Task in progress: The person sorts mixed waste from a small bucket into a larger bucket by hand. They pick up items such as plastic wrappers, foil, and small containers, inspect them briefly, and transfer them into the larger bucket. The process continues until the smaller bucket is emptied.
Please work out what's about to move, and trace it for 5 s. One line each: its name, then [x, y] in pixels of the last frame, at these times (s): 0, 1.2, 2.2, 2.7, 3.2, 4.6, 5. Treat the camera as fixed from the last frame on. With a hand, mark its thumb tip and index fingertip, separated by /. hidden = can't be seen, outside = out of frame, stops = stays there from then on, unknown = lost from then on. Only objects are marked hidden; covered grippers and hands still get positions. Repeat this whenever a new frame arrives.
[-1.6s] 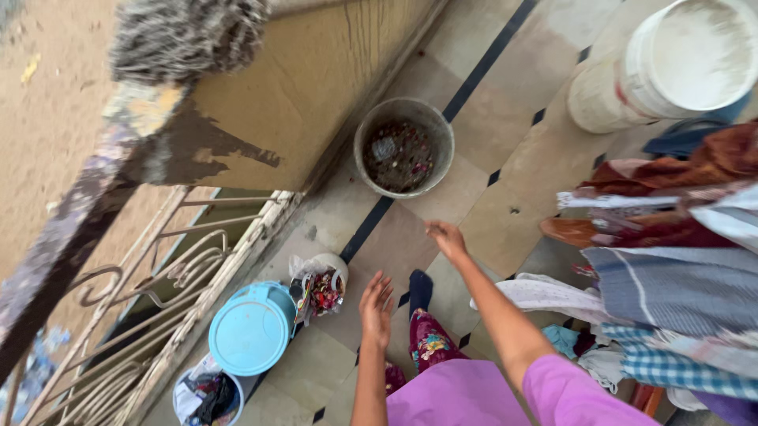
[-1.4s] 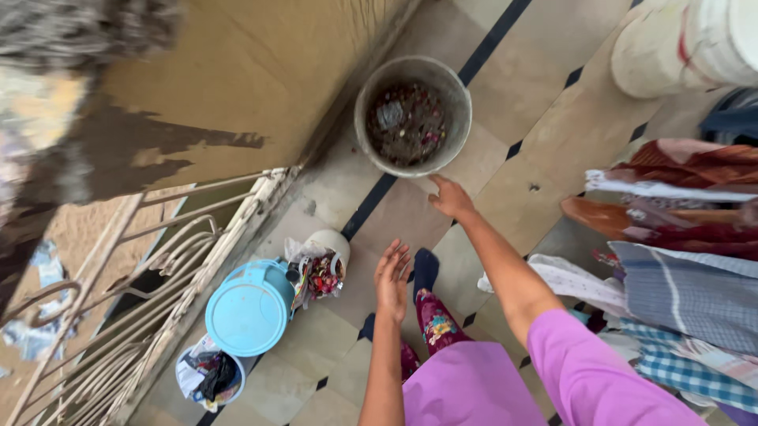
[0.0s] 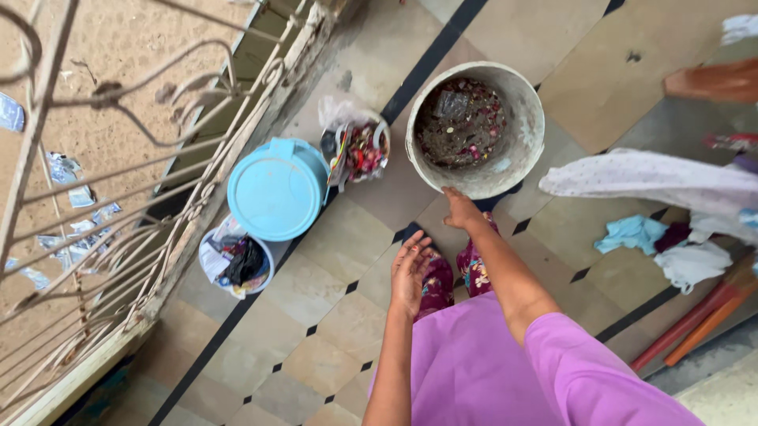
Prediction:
large grey-white bucket: [475, 130] [478, 216] stops
small white bucket of mixed waste: [359, 147] [359, 147] [359, 147] [359, 147] [359, 147] [359, 147] [354, 173]
left hand: [416, 247]/[420, 234] [347, 363]/[353, 344] [296, 415]/[304, 392] [315, 401]/[325, 379] [330, 351]/[340, 330] [340, 238]/[350, 225] [338, 234]/[347, 222]
right hand: [443, 223]/[443, 183] [403, 321]/[404, 297] [378, 389]/[376, 367] [412, 403]/[410, 379] [415, 341]/[410, 319] [395, 190]/[410, 183] [392, 191]/[397, 183]

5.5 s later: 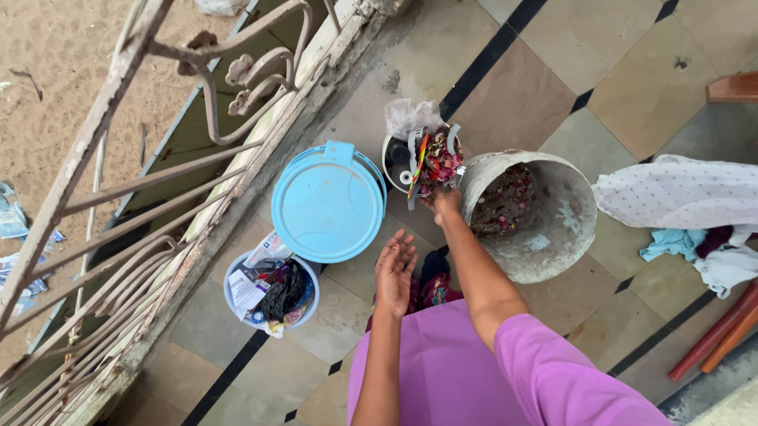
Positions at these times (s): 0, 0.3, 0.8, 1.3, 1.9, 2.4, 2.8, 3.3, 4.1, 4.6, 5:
small white bucket of mixed waste: [423, 160] [426, 174] [425, 198] [450, 298] outside outside outside outside outside outside outside
small pink peel scrap: hidden hidden hidden hidden hidden hidden hidden outside [695, 265] hidden hidden
left hand: [396, 246]/[401, 232] [394, 253]/[400, 239] [385, 270]/[390, 255] [387, 299]/[371, 280] [469, 399]/[447, 368] outside outside outside [495, 383]/[483, 352] [470, 372]/[463, 344] [492, 378]/[482, 345]
right hand: [431, 188]/[433, 180] [438, 199]/[444, 193] [435, 216]/[435, 209] [457, 279]/[458, 262] [581, 408]/[581, 360] outside outside outside [687, 270]/[690, 256] [687, 274]/[688, 259] outside

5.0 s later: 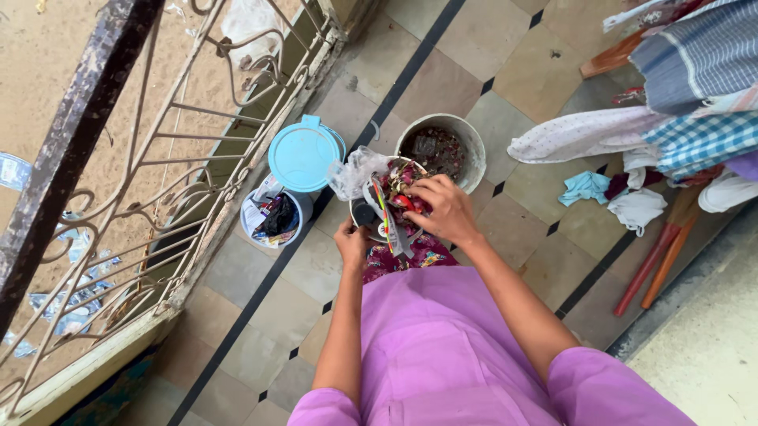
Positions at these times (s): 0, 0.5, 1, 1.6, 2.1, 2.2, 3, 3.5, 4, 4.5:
small white bucket of mixed waste: [390, 201] [397, 199] [402, 191] [408, 188] [407, 185] [407, 185] [384, 201] [396, 203] stops
red plastic cap: [402, 201] [407, 199] [418, 191] [415, 194] [415, 190] [416, 190] [457, 156] hidden hidden hidden
small pink peel scrap: hidden hidden hidden hidden hidden hidden hidden hidden [420, 191] [447, 180]
left hand: [365, 228]/[361, 213] [373, 227]/[372, 210] [376, 220]/[370, 203] [380, 217]/[376, 201] [380, 215]/[378, 198] [380, 216]/[377, 198] [361, 232]/[358, 217] [368, 233]/[365, 219] stops
right hand: [408, 216]/[410, 194] [412, 208]/[419, 201] [421, 204]/[432, 194] [424, 206]/[429, 195] [422, 202]/[428, 192] [424, 204]/[428, 194] [484, 164]/[485, 160] [436, 188]/[439, 178] [427, 200]/[424, 189] [442, 182]/[442, 173]

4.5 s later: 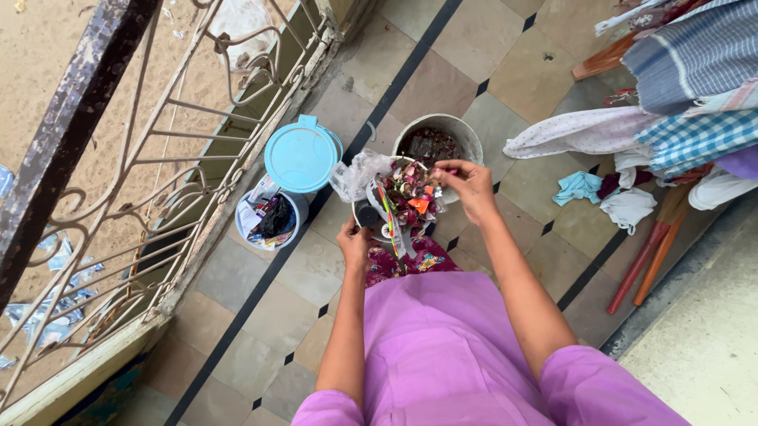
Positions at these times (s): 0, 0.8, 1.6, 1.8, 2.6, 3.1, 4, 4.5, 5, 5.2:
small white bucket of mixed waste: [394, 200] [386, 202] [389, 206] [388, 206] [378, 203] [377, 203] [385, 219] [394, 229] [376, 223] [373, 222]
pale curled peel: hidden hidden [409, 195] [412, 191] [461, 148] hidden hidden hidden hidden hidden
small green wrapper: hidden hidden hidden hidden hidden hidden [386, 220] [424, 204] [461, 171] hidden
left hand: [367, 227]/[362, 211] [360, 230]/[353, 216] [366, 234]/[360, 216] [364, 236]/[357, 216] [357, 236]/[350, 221] [355, 237]/[349, 221] [362, 245]/[356, 224] [365, 257]/[360, 238] [351, 254]/[343, 237] [350, 253]/[343, 235]
right hand: [438, 174]/[437, 165] [455, 159]/[454, 154] [411, 205]/[406, 186] [414, 198]/[410, 181] [460, 152]/[467, 140] [467, 154]/[468, 146] [395, 229]/[387, 217] [428, 209]/[424, 201] [461, 178]/[461, 166] [465, 163]/[468, 151]

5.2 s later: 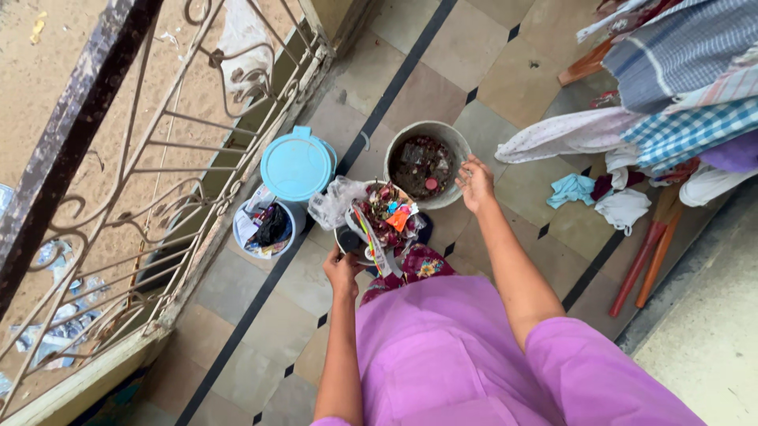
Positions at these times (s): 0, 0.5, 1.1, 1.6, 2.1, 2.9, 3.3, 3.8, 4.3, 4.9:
small white bucket of mixed waste: [375, 224] [390, 213] [404, 219] [402, 206] [393, 211] [373, 218] [375, 217] [381, 218] [386, 222] [380, 228]
orange and yellow foil packet: [365, 233] [365, 233] [365, 233] [398, 209] [437, 189] [444, 171] [414, 161] stops
small orange wrapper: [399, 218] [399, 218] [399, 218] [399, 218] [399, 218] [399, 218] [399, 218] [403, 241] [408, 245] [449, 193]
crumpled clear plastic bag: [335, 201] [335, 201] [374, 188] [350, 197] stops
left hand: [353, 254]/[345, 237] [364, 243]/[356, 226] [373, 239]/[365, 215] [376, 234]/[364, 211] [375, 236]/[365, 221] [354, 248]/[350, 234] [354, 246]/[348, 232] [358, 246]/[351, 231] [360, 251]/[351, 232] [357, 255]/[348, 239]
right hand: [466, 165]/[468, 154] [447, 168]/[445, 158] [395, 190]/[387, 163] [399, 226]/[412, 231] [460, 190]/[462, 192] [458, 178]/[466, 174] [460, 175]/[459, 169] [411, 234]/[405, 216] [418, 227]/[413, 218] [453, 195]/[458, 184]

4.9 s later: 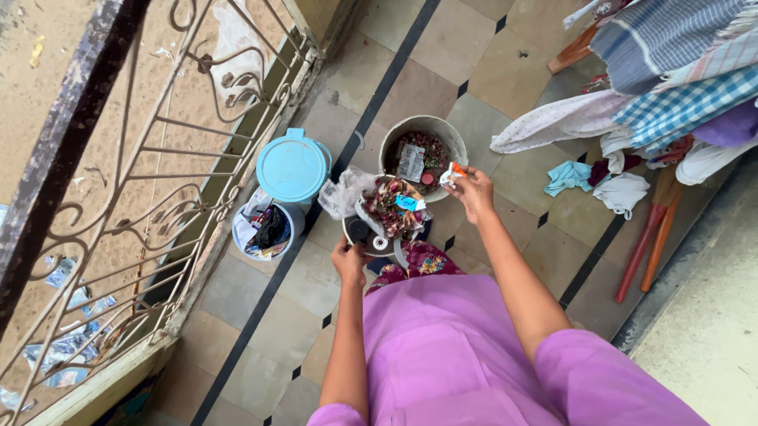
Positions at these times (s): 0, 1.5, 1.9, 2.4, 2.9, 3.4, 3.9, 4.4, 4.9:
small white bucket of mixed waste: [384, 217] [403, 203] [410, 205] [408, 193] [410, 194] [396, 197] [389, 197] [386, 185] [389, 188]
small orange wrapper: [452, 175] [441, 146] [441, 146] [441, 146] [441, 146] hidden hidden hidden hidden
crumpled clear plastic bag: [346, 193] [371, 144] [374, 156] [359, 145] stops
translucent grey plastic piece: [368, 219] [368, 219] [368, 219] [391, 182] [400, 179] [453, 142] [438, 144] stops
curved grey plastic strip: [399, 253] [399, 253] [399, 253] [399, 253] [399, 253] [399, 253] [399, 253] [406, 215] [405, 203]
left hand: [361, 245]/[352, 229] [374, 221]/[366, 200] [381, 224]/[374, 202] [383, 220]/[374, 200] [385, 220]/[376, 199] [371, 221]/[362, 208] [367, 225]/[357, 211] [371, 221]/[365, 206] [372, 223]/[366, 206]
right hand: [456, 179]/[460, 169] [396, 168]/[385, 145] [405, 167]/[398, 152] [400, 207]/[408, 201] [418, 193]/[416, 193] [467, 162]/[466, 159] [451, 157]/[448, 156] [405, 219]/[407, 209] [399, 218]/[405, 215]

